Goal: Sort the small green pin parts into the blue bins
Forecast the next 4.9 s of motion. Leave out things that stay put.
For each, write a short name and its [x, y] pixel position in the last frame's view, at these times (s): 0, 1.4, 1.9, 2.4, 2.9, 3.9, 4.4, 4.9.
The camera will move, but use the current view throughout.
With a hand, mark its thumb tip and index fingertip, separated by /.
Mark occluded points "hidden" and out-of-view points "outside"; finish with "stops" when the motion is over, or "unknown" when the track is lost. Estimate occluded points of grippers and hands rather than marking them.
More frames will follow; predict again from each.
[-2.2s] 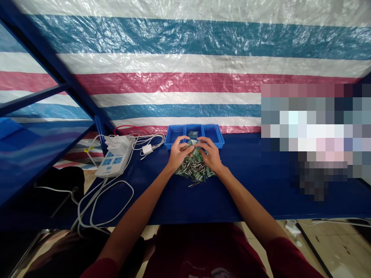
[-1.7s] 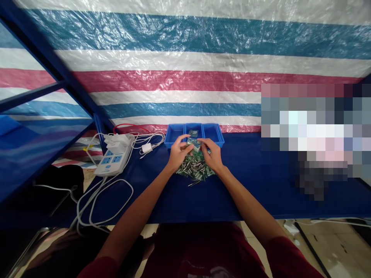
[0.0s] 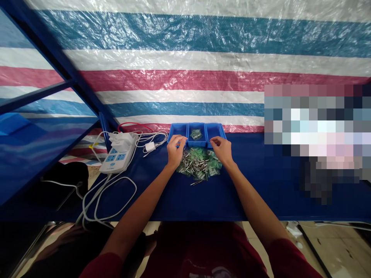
left hand: [185, 139]/[188, 140] [192, 145]/[193, 146] [195, 144]/[194, 144] [195, 147]/[198, 144] [192, 145]/[196, 141] [194, 145]/[193, 146] [191, 142]/[189, 144] [191, 142]/[195, 141]
right hand: [211, 142]/[209, 143] [201, 144]/[200, 147] [200, 145]/[199, 149] [205, 142]/[203, 147] [201, 145]/[198, 144] [202, 144]/[201, 147] stops

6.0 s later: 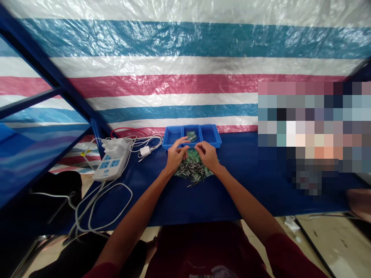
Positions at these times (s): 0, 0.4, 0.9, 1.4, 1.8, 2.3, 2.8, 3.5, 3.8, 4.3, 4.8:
thin metal pin: [191, 148] [191, 147] [190, 147] [179, 141] [170, 136] stops
thin metal pin: hidden hidden hidden hidden hidden [178, 151] [181, 148] [190, 148] [192, 146] stops
left hand: [189, 146]/[188, 138] [188, 147]/[187, 154] [187, 146]/[188, 150] [174, 136]/[170, 130] [184, 149]/[186, 150] [178, 152]/[176, 153] [180, 150]/[180, 151] [188, 148]/[189, 146] [189, 148]/[189, 149] [189, 148]/[189, 149] [189, 148]/[191, 146]
right hand: [196, 146]/[195, 150] [195, 147]/[195, 151] [194, 148]/[193, 151] [198, 146]/[196, 149] [193, 157]/[196, 156] [196, 152]/[197, 154] [197, 151]/[196, 154] [194, 148]/[192, 150] [197, 146]/[195, 149] [196, 147]/[193, 150] [199, 144]/[197, 150]

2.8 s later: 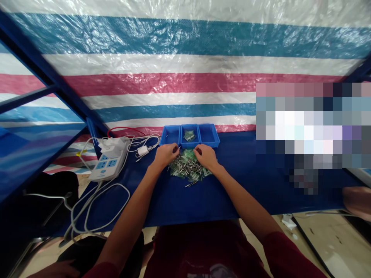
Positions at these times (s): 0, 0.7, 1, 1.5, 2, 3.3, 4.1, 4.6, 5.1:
thin metal pin: [179, 148] [189, 147] [190, 146] [190, 146] [192, 144] [189, 148] [178, 141] [171, 137] [171, 137]
left hand: [178, 149]/[178, 151] [186, 147]/[187, 146] [187, 147]/[187, 148] [187, 147]/[187, 149] [187, 148]/[189, 145] [188, 147]/[186, 146] [177, 142]/[179, 138] [183, 149]/[183, 149] [183, 155]/[182, 156]
right hand: [195, 150]/[194, 153] [192, 148]/[190, 149] [195, 145]/[193, 148] [193, 146]/[191, 149] [197, 144]/[195, 150] [191, 148]/[193, 156] [196, 148]/[197, 152] [190, 157]/[195, 157] [192, 152]/[194, 156]

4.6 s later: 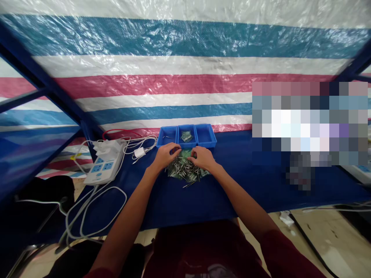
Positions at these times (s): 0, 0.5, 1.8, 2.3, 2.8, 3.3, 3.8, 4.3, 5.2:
thin metal pin: hidden hidden [185, 149] [187, 147] [187, 148] [189, 146] [187, 148] [180, 144] [167, 137]
thin metal pin: hidden hidden [191, 195] [191, 195] [191, 195] [191, 195] [191, 195] [191, 195] [187, 181]
left hand: [180, 150]/[180, 150] [181, 155]/[179, 157] [183, 148]/[184, 145] [183, 147]/[184, 149] [184, 148]/[184, 149] [184, 149]/[186, 149] [183, 148]/[185, 146] [170, 138]/[169, 132] [181, 142]/[184, 142]
right hand: [188, 158]/[193, 157] [190, 153]/[192, 156] [189, 150]/[186, 149] [191, 146]/[190, 151] [189, 148]/[188, 154] [193, 144]/[192, 150] [189, 149]/[187, 150] [190, 170]/[194, 170] [190, 181]/[190, 180]

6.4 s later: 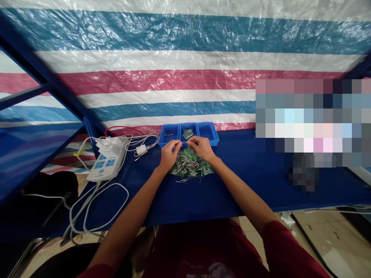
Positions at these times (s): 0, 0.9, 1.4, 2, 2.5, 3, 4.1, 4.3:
thin metal pin: [184, 142] [187, 145] [190, 143] [188, 147] [186, 147] [188, 141] [173, 137] [170, 136]
right hand: [186, 141]/[187, 146] [189, 144]/[188, 149] [194, 142]/[192, 146] [190, 145]/[189, 148] [189, 145]/[189, 150] [192, 143]/[191, 149] [189, 151]/[193, 152] [187, 155]/[192, 155]

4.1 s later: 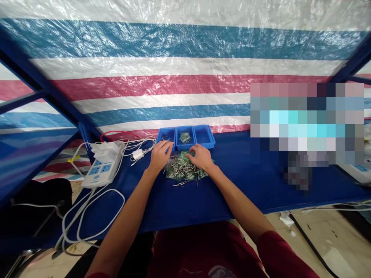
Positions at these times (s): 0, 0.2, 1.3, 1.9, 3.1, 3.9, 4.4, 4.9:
small green plastic packet: hidden [185, 157] [183, 148] [184, 148] [181, 144] [183, 146] [184, 146] [181, 144]
left hand: [172, 146]/[175, 145] [177, 150]/[180, 149] [184, 151]/[181, 142] [180, 147]/[182, 148] [182, 148]/[177, 142] [183, 149]/[181, 150] [182, 150]/[181, 144] [181, 147]/[176, 144]
right hand: [185, 154]/[190, 155] [184, 159]/[189, 158] [189, 146]/[190, 148] [188, 149]/[186, 149] [191, 152]/[184, 145] [192, 151]/[184, 144] [189, 148]/[187, 148] [188, 151]/[183, 144]

